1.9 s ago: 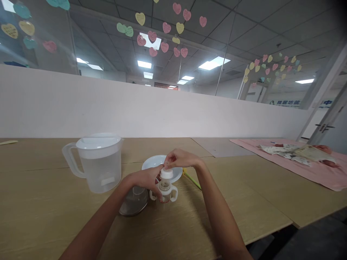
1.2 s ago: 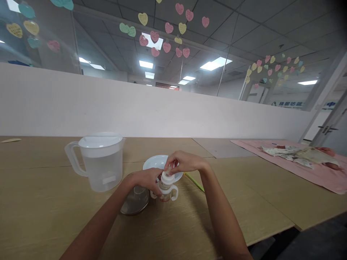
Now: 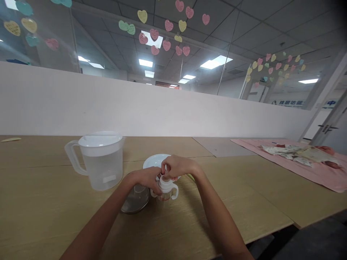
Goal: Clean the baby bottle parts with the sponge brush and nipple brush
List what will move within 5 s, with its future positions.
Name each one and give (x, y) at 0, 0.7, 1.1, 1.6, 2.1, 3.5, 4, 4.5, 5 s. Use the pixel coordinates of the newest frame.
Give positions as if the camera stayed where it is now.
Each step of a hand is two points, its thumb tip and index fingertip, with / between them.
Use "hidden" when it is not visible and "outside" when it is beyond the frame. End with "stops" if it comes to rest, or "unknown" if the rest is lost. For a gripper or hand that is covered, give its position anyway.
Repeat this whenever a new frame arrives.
baby bottle with white handles: (165, 191) (164, 192) (162, 193) (159, 194) (157, 194) (159, 206) (157, 191) stops
white screw collar ring: (166, 182) (165, 183) (162, 184) (160, 186) (158, 186) hidden (157, 185) stops
clear dome bottle cap: (139, 190) (139, 190) (139, 190) (139, 190) (135, 168) (154, 196) (159, 181) stops
left hand: (162, 197)/(166, 186) (162, 199)/(164, 186) (161, 200)/(164, 184) (139, 176)/(140, 166) (139, 172)/(134, 163) (164, 196)/(162, 179) (159, 187)/(159, 172) (159, 187)/(158, 173) unknown
right hand: (167, 180)/(164, 178) (161, 177)/(161, 172) (164, 173)/(163, 166) (159, 173)/(164, 176) (157, 183)/(161, 180) unknown

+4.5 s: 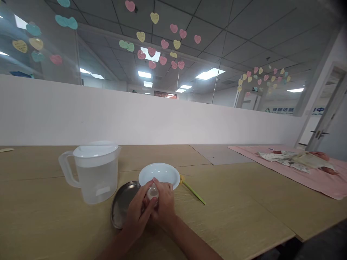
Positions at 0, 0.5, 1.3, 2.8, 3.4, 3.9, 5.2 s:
white screw collar ring: (153, 195) (153, 194) (153, 197) (154, 195) (153, 196) (153, 195) (171, 171)
silicone nipple with straw: hidden hidden hidden (154, 190) (154, 187) (153, 189) (171, 165)
clear dome bottle cap: (153, 191) (153, 191) (154, 190) (158, 178) stops
right hand: (148, 199)/(153, 180) (148, 199)/(154, 181) (158, 198)/(161, 177) (163, 183)/(159, 184) (152, 195)/(152, 187) (154, 197)/(155, 177) (169, 175)/(172, 168)

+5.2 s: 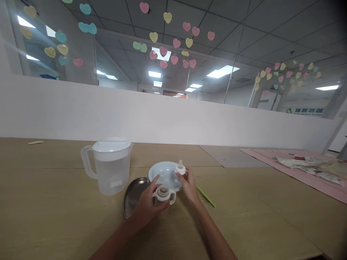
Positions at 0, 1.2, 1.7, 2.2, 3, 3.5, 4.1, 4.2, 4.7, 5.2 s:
translucent plastic pitcher: (112, 167) (112, 167) (114, 165) (123, 159) (139, 147) (145, 156) (134, 154) (127, 158) (113, 165) (115, 165)
white screw collar ring: (181, 170) (176, 182) (172, 181) stops
yellow sponge brush with green handle: (204, 194) (204, 194) (204, 194) (204, 194) (204, 194) (204, 194) (204, 194) (204, 194) (196, 183) (195, 175)
left hand: (167, 201)/(160, 176) (164, 171)/(163, 169) (102, 140)/(96, 143) unknown
right hand: (178, 173)/(181, 167) (174, 184)/(177, 182) (174, 184)/(176, 182) (182, 175)/(182, 174) (186, 171)/(183, 171) (171, 183)/(166, 186) (177, 180)/(173, 182) (186, 174)/(182, 175) (197, 188)/(197, 186) (198, 180)/(196, 179)

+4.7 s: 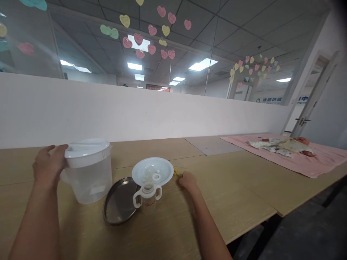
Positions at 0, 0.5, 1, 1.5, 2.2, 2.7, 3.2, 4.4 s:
silicone nipple with straw: hidden hidden (148, 170) (150, 156) (146, 146) (139, 148) hidden (117, 199)
clear dome bottle cap: (150, 173) (150, 173) (150, 173) (150, 173) (150, 173) (150, 173) (150, 173) (151, 156)
yellow sponge brush with green handle: (181, 176) (180, 168) (180, 163) (172, 159) (166, 164) (166, 166) (169, 165) (165, 164)
right hand: (182, 180)/(182, 179) (182, 173)/(181, 172) (182, 168)/(181, 166) (177, 164)/(173, 165) (171, 168)/(168, 169) (172, 169)/(171, 175) (176, 169)/(173, 171) (168, 166)/(167, 166)

